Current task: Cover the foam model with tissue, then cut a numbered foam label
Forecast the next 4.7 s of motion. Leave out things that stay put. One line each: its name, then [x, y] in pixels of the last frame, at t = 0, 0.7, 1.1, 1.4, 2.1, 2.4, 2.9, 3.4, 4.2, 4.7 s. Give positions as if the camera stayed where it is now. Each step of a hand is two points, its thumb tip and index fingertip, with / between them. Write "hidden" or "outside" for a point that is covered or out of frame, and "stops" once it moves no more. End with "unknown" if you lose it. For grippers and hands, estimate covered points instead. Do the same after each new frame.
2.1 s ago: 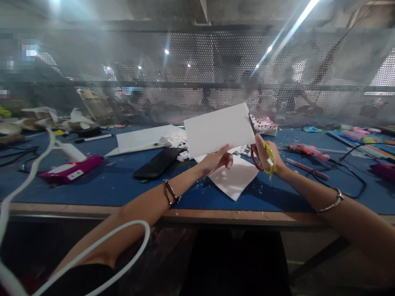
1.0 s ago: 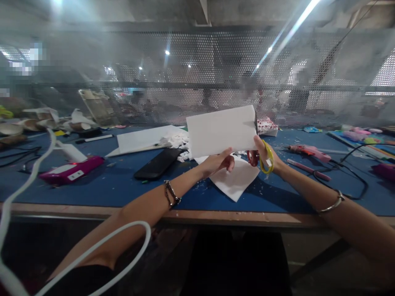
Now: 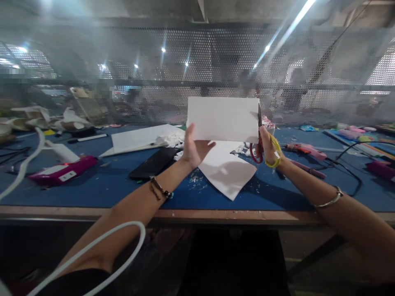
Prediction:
long white foam board: [223, 119] [231, 133] [222, 121] [225, 125] [226, 124] [227, 123] [226, 123] [230, 130] [231, 130] [239, 140]
red and yellow scissors: [262, 141] [263, 137] [264, 136] [264, 137] [267, 136] [268, 135] [268, 135] [270, 136] [270, 136] hidden
left hand: [197, 121]/[208, 124] [213, 130]/[212, 133] [204, 124]/[205, 126] [209, 127]/[209, 129] [210, 127]/[211, 129] [210, 128]/[211, 129] [210, 128]/[211, 129] [215, 133]/[215, 134] [215, 133]/[216, 134] [221, 141]/[223, 139]

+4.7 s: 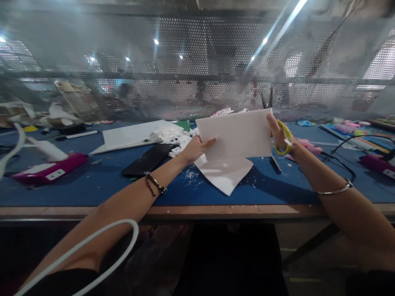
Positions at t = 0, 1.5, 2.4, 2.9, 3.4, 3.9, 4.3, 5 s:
long white foam board: [235, 135] [228, 127] [210, 112] [218, 136] [215, 138] [217, 136] [217, 137] [224, 142]
red and yellow scissors: hidden [267, 129] [265, 128] [259, 132] [248, 146] [247, 153] [254, 159] [254, 159]
wide white foam board: [225, 171] [225, 171] [225, 171] [225, 171] [225, 171] [225, 171] [225, 171] [233, 173]
left hand: [216, 136]/[218, 134] [211, 131]/[213, 131] [192, 117]/[195, 121] [214, 150]/[215, 132] [219, 154]/[216, 134] [212, 151]/[207, 145] [211, 152]/[209, 146] [222, 160]/[224, 155]

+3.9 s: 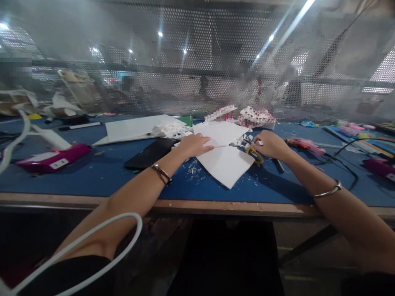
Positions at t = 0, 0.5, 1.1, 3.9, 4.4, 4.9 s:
long white foam board: [220, 133] [221, 134] [229, 139] [196, 122] stops
red and yellow scissors: [251, 151] [258, 158] stops
wide white foam board: [226, 164] [226, 164] [236, 171] [233, 148] [233, 140] [224, 164]
left hand: [215, 148]/[210, 142] [213, 149]/[212, 143] [225, 157]/[227, 153] [166, 150]/[161, 141] [178, 151]/[167, 138] [191, 135]/[190, 135]
right hand: [252, 145]/[255, 146] [240, 157]/[240, 153] [243, 148]/[246, 142] [250, 148]/[245, 149] [252, 142]/[247, 138] [246, 149]/[241, 148]

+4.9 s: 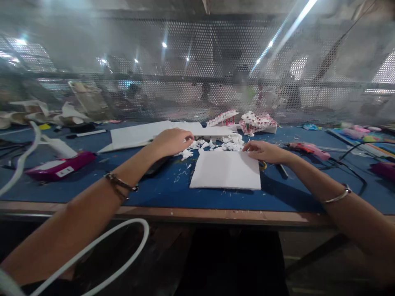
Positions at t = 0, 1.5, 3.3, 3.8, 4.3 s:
long white foam board: [207, 131] [207, 131] hidden hidden [198, 129]
red and yellow scissors: [262, 164] [257, 159] hidden hidden [254, 148]
left hand: [193, 141]/[191, 142] [217, 165]/[217, 155] unknown
right hand: [248, 155]/[243, 153] [261, 160]/[262, 159] [231, 131]/[233, 129] [234, 130]/[236, 126] [241, 99]/[241, 104]

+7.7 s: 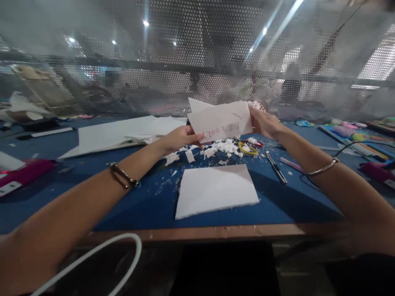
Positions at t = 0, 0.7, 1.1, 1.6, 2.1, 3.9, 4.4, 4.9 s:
foam label with red numbers: [221, 122] [222, 139] [216, 147] [208, 155] [181, 129] [180, 121] [178, 121] [188, 123]
foam model with pink dotted roof and red posts: [201, 105] [201, 105] [201, 105] [201, 105] [201, 105] [197, 119] [198, 120] [200, 91]
left hand: [206, 137]/[208, 136] [206, 148]/[207, 121] [202, 136]/[202, 134] [202, 145]/[212, 140] [159, 92]/[196, 105] [176, 98]/[191, 105] [175, 99]/[191, 112] [186, 102]/[196, 114]
right hand: [245, 109]/[239, 118] [247, 143]/[245, 132] [237, 157]/[237, 157] [223, 170]/[228, 176] [232, 131]/[234, 136] [201, 107]/[201, 109] [205, 118]/[203, 113] [218, 108]/[215, 98]

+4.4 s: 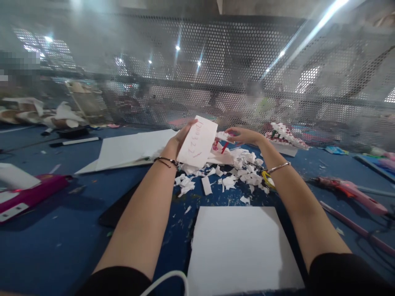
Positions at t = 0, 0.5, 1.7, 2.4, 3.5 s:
foam label with red numbers: [198, 142] [209, 145] [216, 139] [216, 140] [239, 122]
foam model with pink dotted roof and red posts: [222, 146] [227, 115] [224, 98] [222, 98] [258, 139]
left hand: [199, 121]/[212, 133] [209, 124]/[218, 135] [220, 118]/[220, 126] [223, 120]/[224, 125] [222, 114]/[223, 114]
right hand: [227, 140]/[224, 134] [241, 130]/[238, 119] [238, 123]/[232, 111] [235, 124]/[231, 112] [249, 105]/[247, 118]

